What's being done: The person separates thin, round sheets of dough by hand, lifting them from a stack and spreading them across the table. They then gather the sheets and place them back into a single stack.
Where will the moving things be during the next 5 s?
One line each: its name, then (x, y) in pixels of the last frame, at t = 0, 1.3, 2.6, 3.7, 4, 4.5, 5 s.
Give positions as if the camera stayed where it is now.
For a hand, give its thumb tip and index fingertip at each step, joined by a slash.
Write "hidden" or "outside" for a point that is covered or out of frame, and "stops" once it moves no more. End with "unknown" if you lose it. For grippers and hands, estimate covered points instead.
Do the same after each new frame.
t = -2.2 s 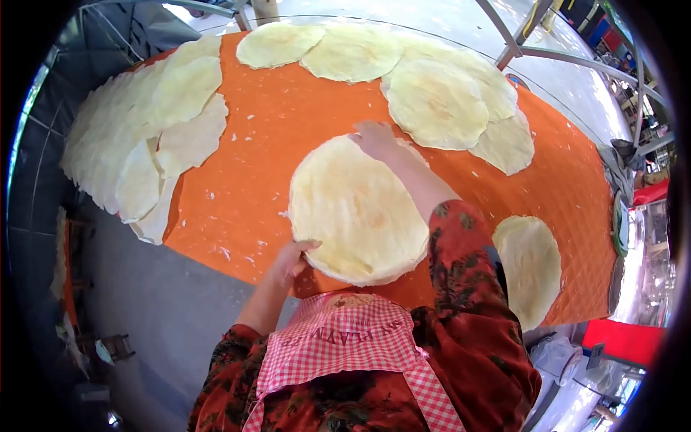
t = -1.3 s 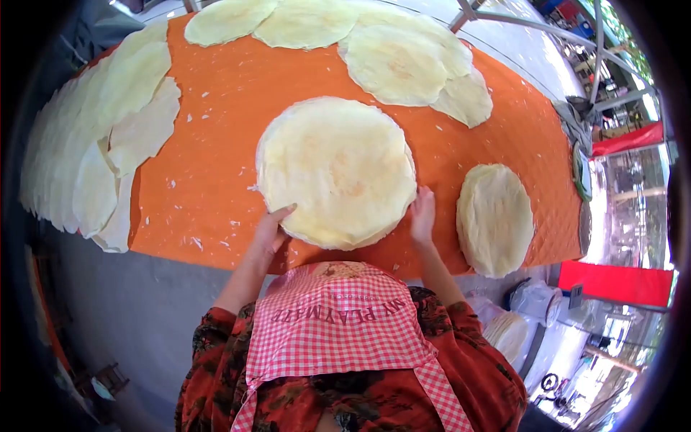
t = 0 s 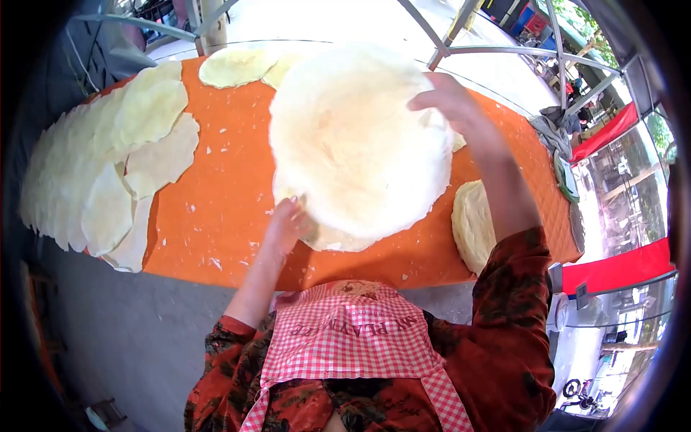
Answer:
thick stack of round dough sheets: (360, 146) (385, 185) (426, 199) (549, 215) (583, 211) (573, 211) (564, 220)
left hand: (290, 199)/(295, 199) (313, 217)/(308, 210) (317, 203)/(311, 197) (442, 278)/(422, 268) (521, 290)/(502, 279) (523, 267)/(513, 265) (508, 281)/(506, 280)
right hand: (413, 103)/(401, 88) (430, 211)/(411, 208) (405, 233)/(412, 217) (502, 201)/(489, 179) (537, 180)/(520, 164) (505, 191)/(488, 193) (496, 194)/(481, 192)

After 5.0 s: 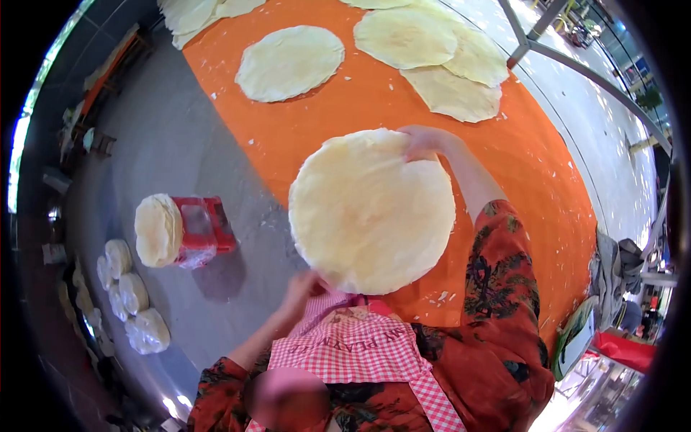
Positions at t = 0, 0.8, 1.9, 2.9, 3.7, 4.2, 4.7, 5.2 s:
thick stack of round dough sheets: (370, 211) (379, 208) (391, 214) (401, 230) stops
thin stack of round dough sheets: (289, 64) (289, 64) (289, 64) (294, 59) (324, 7) (295, 59) (291, 49) (289, 54)
left hand: (314, 271)/(324, 275) (312, 216)/(305, 200) (217, 216)/(216, 207) (241, 55)/(247, 59) (241, 42)/(253, 44) (249, 59)/(252, 61) (243, 54)/(249, 57) (240, 52)/(245, 56)
right hand: (408, 161)/(392, 144) (459, 202)/(445, 196) (389, 145)/(407, 140) (243, 69)/(256, 59) outside (300, 22)/(300, 25) (275, 18)/(277, 19) (243, 67)/(247, 60)

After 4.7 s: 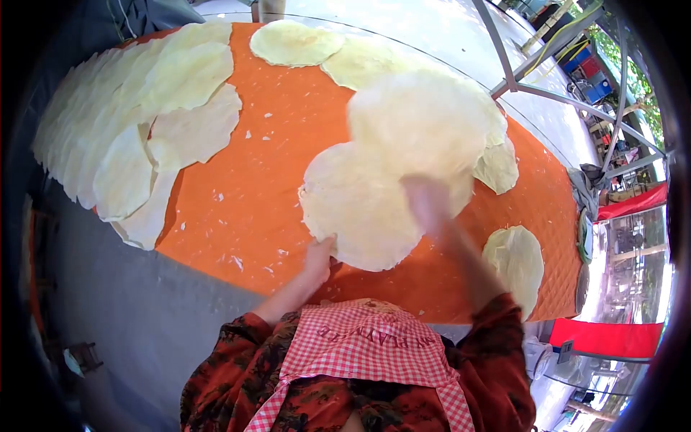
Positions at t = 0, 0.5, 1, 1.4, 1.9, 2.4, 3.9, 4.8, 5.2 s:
thin stack of round dough sheets: (373, 194) (365, 199) (365, 198) (370, 188) (402, 218) (504, 252) (518, 278) (537, 255) (537, 255)
bunch of pale round dough sheets: (295, 44) (295, 44) (295, 44) (295, 44) (295, 44) (295, 44) (295, 44) (297, 44) (341, 57)
left hand: (334, 236)/(335, 232) (334, 237)/(341, 237) (268, 186)/(270, 192) (191, 288)/(189, 296) (351, 238)/(357, 231) (485, 275)/(478, 250) (429, 203)/(422, 188) (338, 144)/(324, 133) (337, 144)/(323, 132)
right hand: (410, 189)/(406, 187) (366, 258)/(363, 246) (370, 255)/(364, 247) (385, 231)/(383, 233) (469, 237)/(458, 228) (544, 279)/(549, 265) (530, 270)/(530, 266) (328, 50)/(334, 54) (387, 59)/(390, 61)

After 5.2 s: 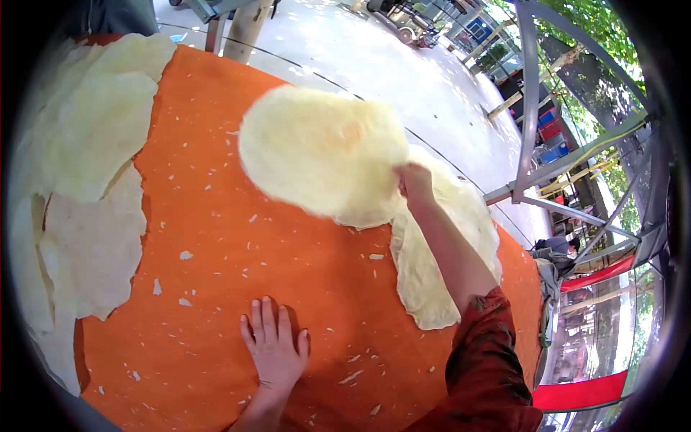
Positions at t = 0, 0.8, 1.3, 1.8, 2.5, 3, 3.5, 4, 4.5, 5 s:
bunch of pale round dough sheets: (322, 151) (446, 252) (444, 264) (488, 236) (427, 213) (440, 216) (478, 249) (476, 283) (485, 285) (494, 364)
left hand: (302, 334)/(280, 311) (312, 332)/(296, 313) (312, 333)/(300, 317) (310, 335)/(300, 316) (307, 332)/(296, 313) (308, 332)/(297, 312) (308, 332)/(296, 312) (309, 329)/(298, 310) (308, 339)/(290, 320) (313, 400)/(315, 390)
right hand: (393, 169)/(399, 174) (485, 259)/(481, 249) (480, 263)/(478, 260) (522, 216)/(519, 202) (466, 216)/(467, 208) (480, 216)/(476, 210) (499, 265)/(497, 262) (499, 304)/(496, 304) (520, 298)/(511, 288) (491, 392)/(485, 379)

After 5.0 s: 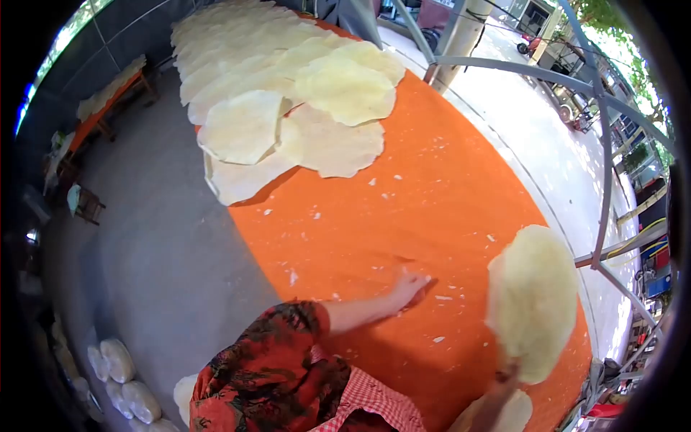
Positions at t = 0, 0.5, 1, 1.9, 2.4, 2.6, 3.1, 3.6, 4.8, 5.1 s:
bunch of pale round dough sheets: (533, 302) (437, 327) (441, 336) (445, 342) (439, 333) (439, 336) (435, 350) (442, 348) (444, 343) (437, 357)
left hand: (426, 273)/(424, 279) (389, 289)/(406, 298) (373, 342)/(374, 342) (402, 365)/(398, 343) (389, 340)/(383, 324) (394, 345)/(396, 341) (374, 342)/(374, 338) (386, 364)/(384, 356) (396, 351)/(389, 343) (397, 353)/(389, 343)
right hand: (520, 359)/(520, 351) (399, 364)/(410, 358) (402, 373)/(411, 356) (492, 318)/(487, 313) (427, 361)/(426, 357) (419, 363)/(419, 355) (478, 339)/(472, 332) (430, 374)/(429, 371) (508, 322)/(506, 329) (543, 334)/(542, 325)

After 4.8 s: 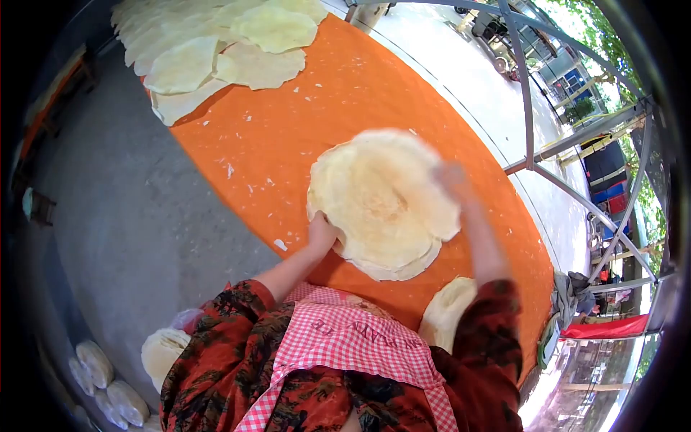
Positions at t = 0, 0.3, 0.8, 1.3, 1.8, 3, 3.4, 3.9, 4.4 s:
left hand: (336, 228)/(328, 222) (337, 229)/(328, 220) (341, 227)/(335, 221) (312, 217)/(308, 219) (325, 209)/(322, 210) (320, 215)/(318, 217) (326, 201)/(326, 202) (340, 229)/(338, 226) (348, 226)/(344, 218)
right hand: (437, 170)/(437, 180) (470, 156)/(466, 151) (360, 235)/(359, 227) (391, 205)/(385, 202) (335, 231)/(343, 226) (361, 229)/(361, 223) (416, 186)/(414, 183) (377, 238)/(373, 233) (385, 226)/(394, 222)

